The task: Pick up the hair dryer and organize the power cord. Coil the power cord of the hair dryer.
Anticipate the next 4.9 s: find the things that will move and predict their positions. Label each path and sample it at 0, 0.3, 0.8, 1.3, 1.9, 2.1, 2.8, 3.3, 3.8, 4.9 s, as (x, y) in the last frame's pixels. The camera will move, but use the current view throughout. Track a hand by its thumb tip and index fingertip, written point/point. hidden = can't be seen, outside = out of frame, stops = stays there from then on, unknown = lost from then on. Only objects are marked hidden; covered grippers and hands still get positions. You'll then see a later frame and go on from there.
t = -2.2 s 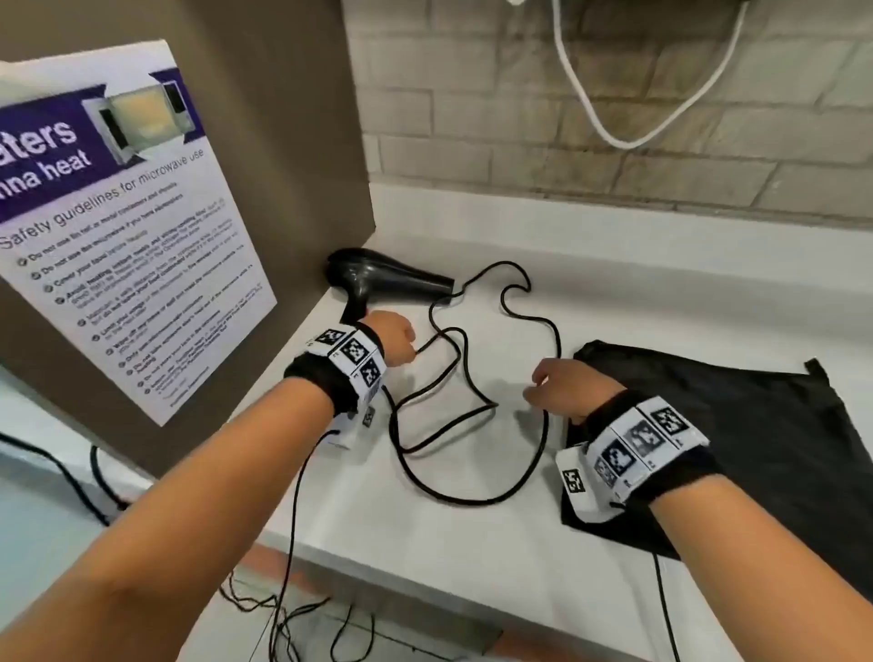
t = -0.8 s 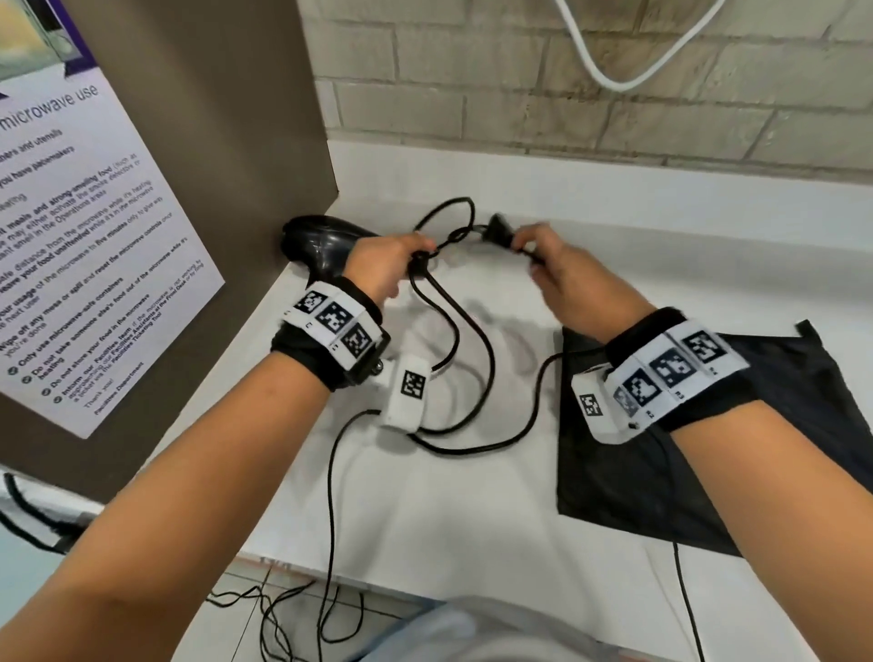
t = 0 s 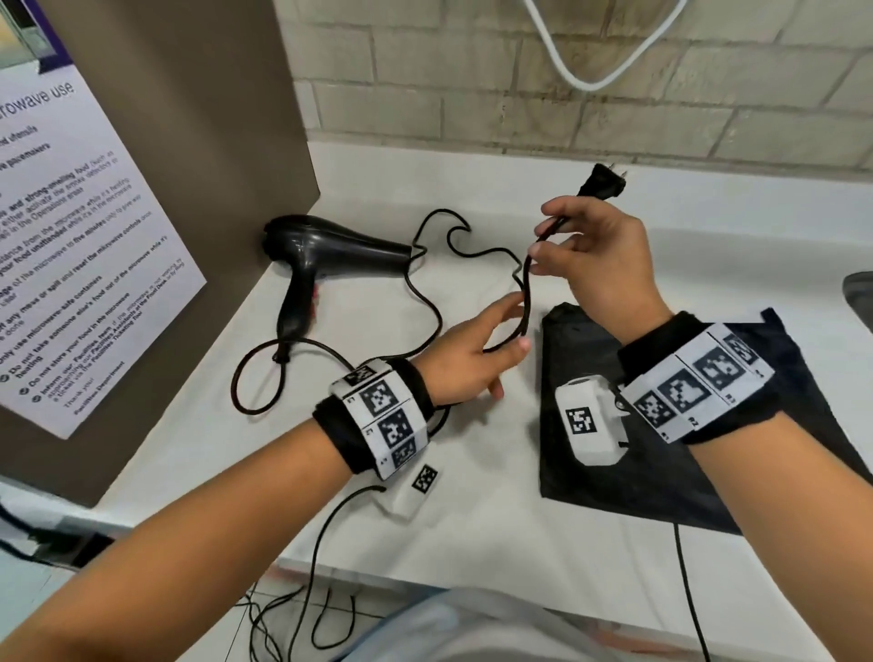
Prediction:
black hair dryer: (321, 254) (321, 254) (321, 254) (321, 254) (321, 254) (321, 254) (321, 254) (321, 254) (304, 253) (328, 306)
black power cord: (443, 307) (469, 308) (439, 281) (456, 297) (430, 311) (442, 300) (469, 315) (454, 293) (446, 303) (390, 197)
left hand: (532, 340)/(528, 302) (434, 252)/(447, 282) (406, 126)/(428, 157) (458, 232)/(463, 258) (390, 320)/(378, 341) (375, 326)/(363, 350) (396, 330)/(398, 332) (400, 317)/(397, 305) (271, 348)/(311, 316) (362, 215)/(376, 222)
right hand: (529, 249)/(540, 212) (547, 245)/(553, 214) (533, 231)/(530, 221) (522, 255)/(558, 184) (496, 228)/(479, 239) (545, 207)/(526, 205) (538, 291)/(510, 282) (515, 280)/(502, 281) (391, 376)/(375, 368) (355, 266)/(356, 223)

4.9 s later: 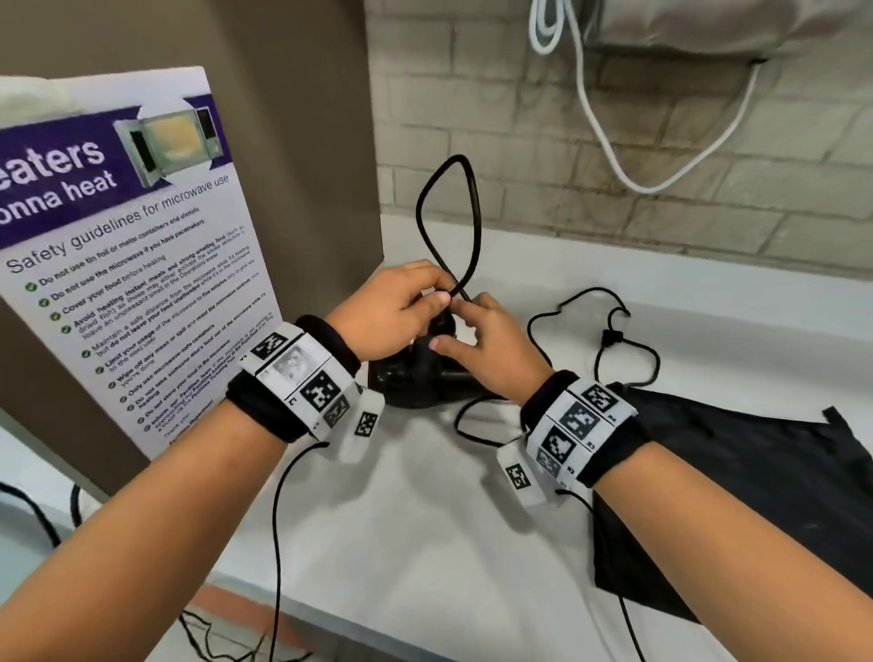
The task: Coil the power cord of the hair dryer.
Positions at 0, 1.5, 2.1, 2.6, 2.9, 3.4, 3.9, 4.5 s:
black hair dryer: (420, 375) (466, 377) (473, 375) (473, 375) (470, 376) (466, 378) (466, 375) (461, 368)
black power cord: (471, 280) (523, 247) (519, 253) (523, 247) (517, 250) (503, 249) (490, 245) (475, 252)
left hand: (444, 293)/(455, 299) (521, 182)/(565, 245) (501, 205)/(528, 233) (517, 191)/(536, 234) (512, 198)/(520, 236) (488, 182)/(539, 212) (470, 185)/(501, 186) (489, 173)/(465, 151)
right hand: (429, 335)/(432, 296) (529, 189)/(522, 205) (539, 214)/(530, 206) (538, 201)/(550, 207) (549, 199)/(533, 216) (538, 264)/(530, 272) (517, 313)/(504, 276) (505, 290)/(478, 270)

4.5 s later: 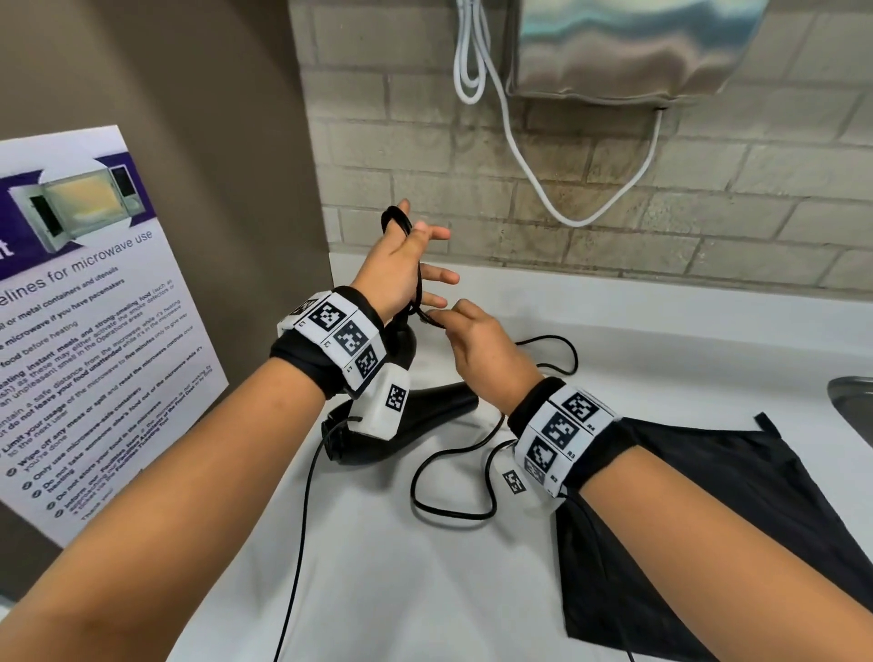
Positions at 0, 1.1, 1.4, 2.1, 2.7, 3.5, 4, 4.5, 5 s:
black hair dryer: (406, 414) (390, 412) (394, 418) (391, 418) (381, 419) (362, 404) stops
black power cord: (416, 293) (420, 261) (430, 280) (419, 286) (391, 257) (360, 253) (356, 255) (371, 260) (357, 282)
left hand: (422, 219)/(399, 197) (403, 206)/(425, 267) (427, 215)/(433, 277) (417, 219)/(417, 255) (348, 190)/(397, 214) (315, 194)/(366, 208) (325, 208)/(362, 205) (354, 209)/(373, 206) (365, 213)/(386, 226)
right hand: (449, 329)/(421, 311) (464, 247)/(463, 265) (447, 224)/(433, 236) (438, 240)/(415, 229) (456, 265)/(442, 268) (413, 306)/(410, 238) (428, 311)/(419, 297) (412, 305)/(400, 291) (369, 313)/(355, 306)

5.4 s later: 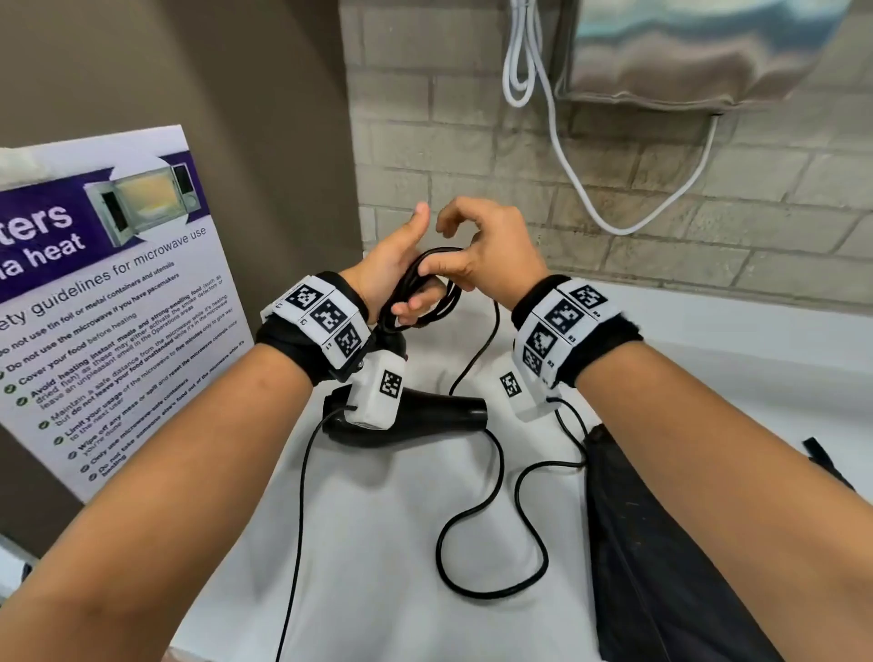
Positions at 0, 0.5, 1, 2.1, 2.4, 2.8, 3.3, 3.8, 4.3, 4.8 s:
black hair dryer: (404, 414) (404, 412) (407, 414) (411, 427) (412, 427) (414, 430) (412, 432) (416, 427) stops
black power cord: (430, 287) (434, 280) (429, 288) (432, 294) (444, 293) stops
left hand: (421, 202)/(435, 289) (423, 238)/(449, 265) (414, 211)/(431, 269) (427, 231)/(423, 271) (432, 239)/(425, 279) (443, 238)/(435, 278) (446, 240)/(437, 280) (436, 226)/(436, 263) (443, 232)/(440, 268) (454, 246)/(446, 288)
right hand: (411, 261)/(438, 238) (433, 228)/(439, 252) (438, 249)/(440, 253) (431, 248)/(447, 274) (550, 281)/(533, 279) (552, 412)/(561, 410) (541, 397)/(554, 382) (538, 308)/(522, 298) (457, 299)/(449, 294) (457, 277)/(440, 289)

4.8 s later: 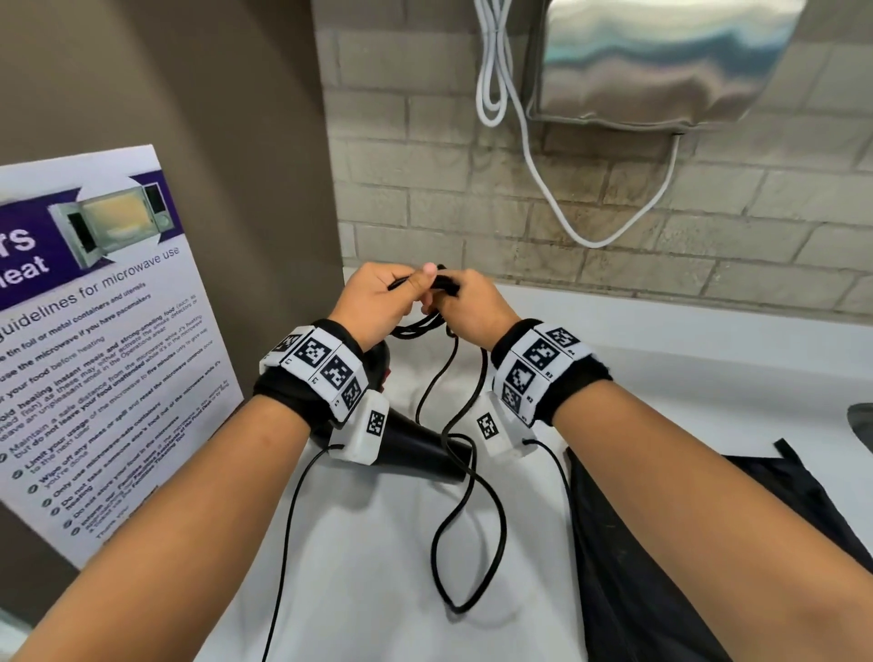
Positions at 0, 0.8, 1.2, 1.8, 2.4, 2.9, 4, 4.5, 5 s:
black power cord: (427, 304) (438, 311) (426, 306) (431, 311) (433, 318) (439, 322) (432, 320) (430, 316) (428, 314)
left hand: (433, 261)/(426, 303) (429, 262)/(426, 301) (401, 247)/(410, 290) (417, 254)/(424, 297) (428, 271)/(423, 310) (413, 263)/(417, 306) (399, 258)/(408, 307) stops
right hand: (436, 292)/(420, 304) (557, 303)/(563, 322) (559, 338)/(556, 331) (454, 340)/(407, 295) (472, 280)/(459, 280) (571, 309)/(570, 313) (521, 288)/(508, 290) (530, 339)/(521, 291) (471, 301)/(457, 314)

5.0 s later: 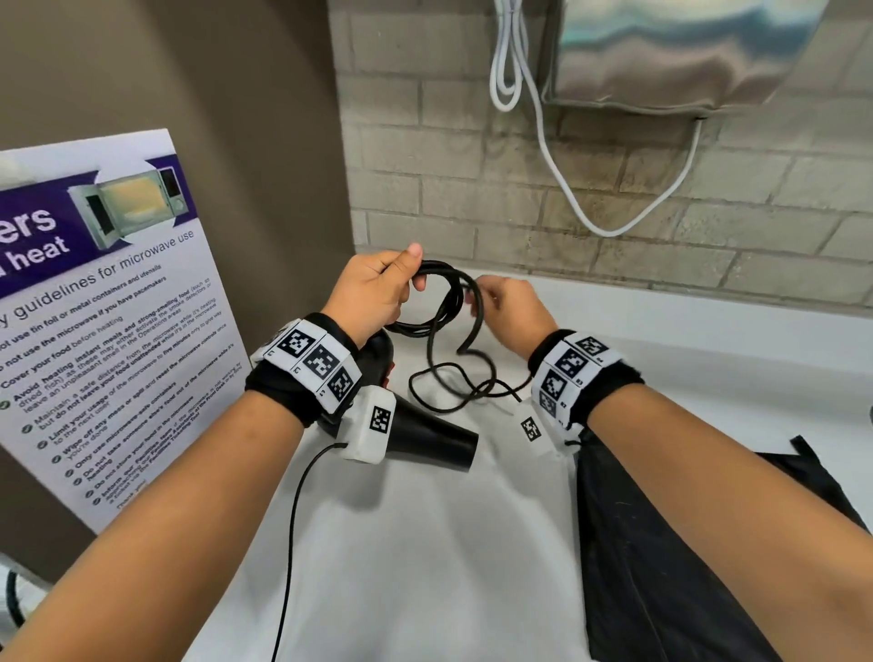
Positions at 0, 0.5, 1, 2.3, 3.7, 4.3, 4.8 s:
black power cord: (436, 300) (433, 304) (431, 303) (426, 297) (422, 308) (419, 290) (418, 288)
left hand: (414, 241)/(417, 290) (411, 242)/(414, 291) (413, 240)/(416, 286) (408, 259)/(413, 257) (418, 251)/(431, 275) (401, 230)/(408, 266) (406, 226)/(407, 266)
right hand: (481, 288)/(466, 302) (562, 323)/(563, 327) (570, 338)/(571, 330) (431, 278)/(425, 281) (443, 228)/(438, 243) (428, 252)/(431, 255) (424, 248)/(439, 257)

